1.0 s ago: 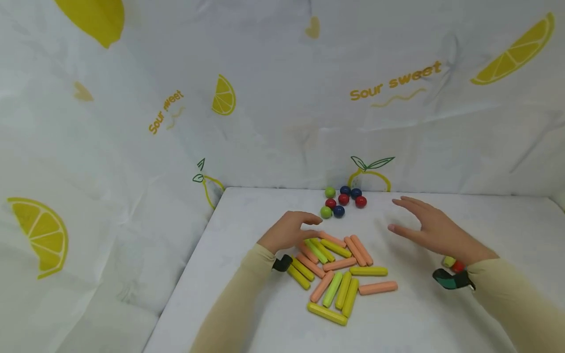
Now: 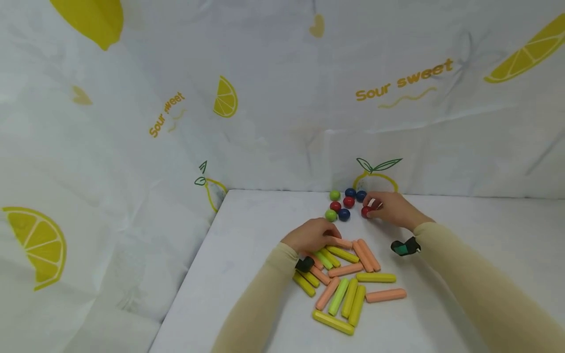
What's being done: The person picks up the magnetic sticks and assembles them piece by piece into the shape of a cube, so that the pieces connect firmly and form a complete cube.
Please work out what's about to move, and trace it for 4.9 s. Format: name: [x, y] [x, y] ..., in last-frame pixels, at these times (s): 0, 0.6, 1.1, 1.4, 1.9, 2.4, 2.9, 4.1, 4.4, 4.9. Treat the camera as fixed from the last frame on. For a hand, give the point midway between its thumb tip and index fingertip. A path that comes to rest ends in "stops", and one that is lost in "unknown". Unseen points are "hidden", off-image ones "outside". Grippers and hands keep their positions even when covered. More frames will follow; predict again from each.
red magnetic ball: [366, 211] [393, 234] [397, 233] [399, 233] [410, 228] [410, 228] [401, 224] stops
red magnetic ball: [349, 202] [349, 202] [349, 202] [349, 202] [351, 203] [358, 210] [356, 223] stops
pink magnetic stick: [341, 242] [373, 231] [378, 233] [378, 233] [385, 228] [386, 230] [378, 226] stops
pink magnetic stick: [369, 255] [369, 255] [369, 255] [369, 255] [369, 255] [369, 255] [369, 255] [351, 262] [347, 265] [368, 244]
left hand: [347, 242] [376, 233] [383, 235] [376, 227] [359, 203] [366, 215] [364, 226] [364, 279] [355, 255] [376, 258]
right hand: [374, 213] [398, 234] [393, 236] [396, 236] [406, 232] [406, 233] [399, 228] [394, 227] [396, 226] [402, 224]

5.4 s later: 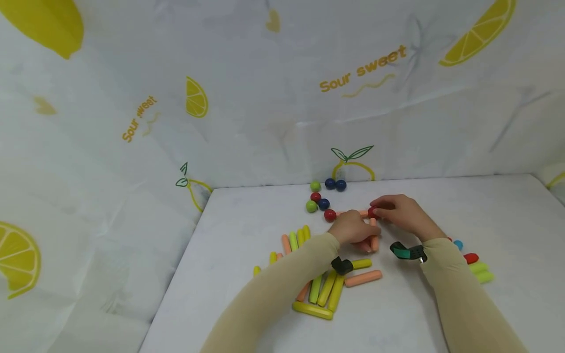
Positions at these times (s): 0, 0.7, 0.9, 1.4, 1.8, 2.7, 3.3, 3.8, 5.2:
pink magnetic stick: hidden [322, 253] [323, 253] [325, 240] [324, 241] [327, 236] [324, 237] stops
green magnetic ball: [312, 206] [312, 206] [312, 206] [312, 206] [312, 206] [312, 206] [312, 206] [312, 207] [374, 245]
left hand: [380, 235] [334, 240] [332, 248] [333, 235] [334, 234] [335, 235] [334, 233] [319, 209] [378, 256]
right hand: [379, 210] [377, 212] [378, 214] [378, 215] [378, 215] [375, 215] [385, 223] [388, 222] [386, 233]

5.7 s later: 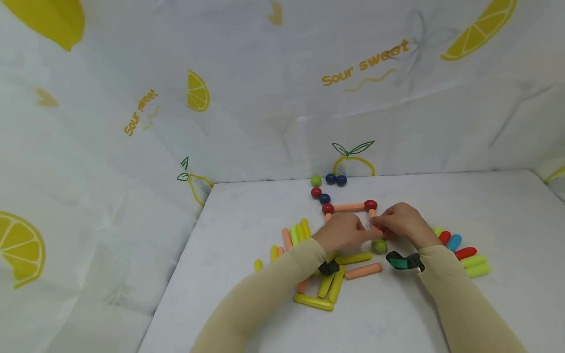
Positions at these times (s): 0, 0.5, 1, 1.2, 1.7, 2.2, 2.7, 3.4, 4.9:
green magnetic ball: [316, 181] [315, 184] [327, 219] [334, 244] [333, 245] [329, 241] stops
pink magnetic stick: [302, 286] [302, 286] [302, 286] [302, 286] [302, 286] [302, 286] [302, 286] [299, 271] [357, 241]
left hand: [372, 235] [320, 185] [332, 221] [341, 248] [337, 256] [334, 251] [336, 247] [311, 280] [367, 243]
right hand: [385, 224] [386, 225] [385, 224] [385, 224] [384, 223] [383, 221] [383, 220] [385, 229] [385, 239]

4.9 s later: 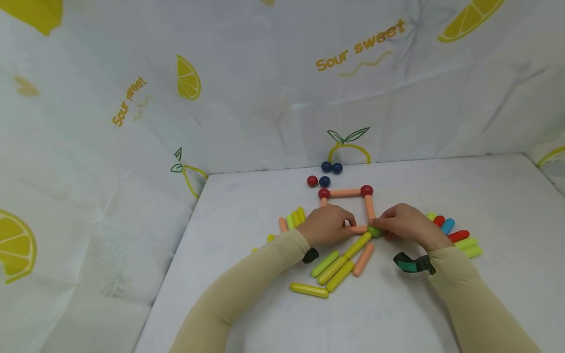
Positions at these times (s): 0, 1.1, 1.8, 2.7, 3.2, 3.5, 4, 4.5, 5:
long lime-green magnetic stick: [290, 223] [290, 223] [290, 223] [289, 229] [288, 227] [287, 222] [301, 214] [309, 214] [308, 222]
short lime-green magnetic stick: [471, 252] [471, 252] [471, 252] [465, 257] [435, 249] [417, 245] [331, 229] [331, 228] [337, 225]
yellow magnetic stick: [358, 245] [361, 255] [344, 261] stops
left hand: [365, 231] [372, 264] [332, 256] [292, 229] [294, 227] [296, 226] [313, 217] [319, 216] [317, 225]
right hand: [383, 227] [380, 230] [385, 227] [470, 242] unknown

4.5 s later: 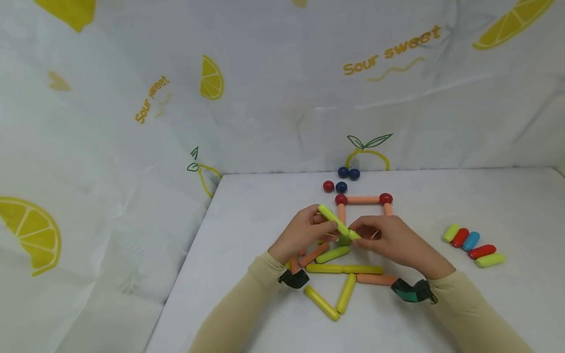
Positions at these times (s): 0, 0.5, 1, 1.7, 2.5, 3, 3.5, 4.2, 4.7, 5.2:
long lime-green magnetic stick: [333, 220] [331, 228] [337, 226] [358, 209] [356, 209] [357, 211] stops
short lime-green magnetic stick: [355, 235] [361, 232] [362, 236] [376, 218] [380, 226] [380, 229] stops
left hand: [342, 222] [339, 232] [344, 233] [347, 217] [350, 229] [352, 228] [352, 231] [318, 261] [319, 265] [327, 252]
right hand: [359, 240] [361, 237] [360, 240] [380, 222] [375, 222] [377, 219] [393, 236] [391, 271] [387, 285] [384, 279]

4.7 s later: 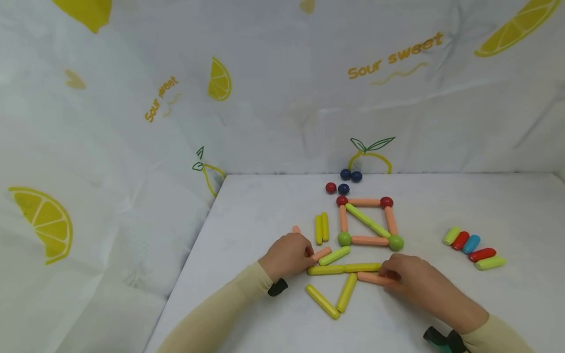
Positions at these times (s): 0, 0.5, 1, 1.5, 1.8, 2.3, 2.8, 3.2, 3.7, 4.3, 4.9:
pink magnetic stick: [320, 255] [322, 247] [338, 211] [342, 187] stops
pink magnetic stick: [377, 279] [381, 273] [381, 211] [391, 189] [390, 192] [390, 189] stops
pink magnetic stick: [296, 230] [296, 230] [296, 230] [296, 230] [296, 230] [296, 230] [296, 230] [296, 230] [296, 230] [293, 242] [290, 239]
left hand: [321, 264] [329, 252] [345, 216] [350, 192] [351, 193] [351, 192] [350, 191] [343, 192] [303, 224] [305, 239] [304, 238]
right hand: [388, 286] [386, 279] [385, 217] [396, 194] [395, 195] [394, 195] [392, 195] [395, 194] [387, 220] [329, 248] [301, 270]

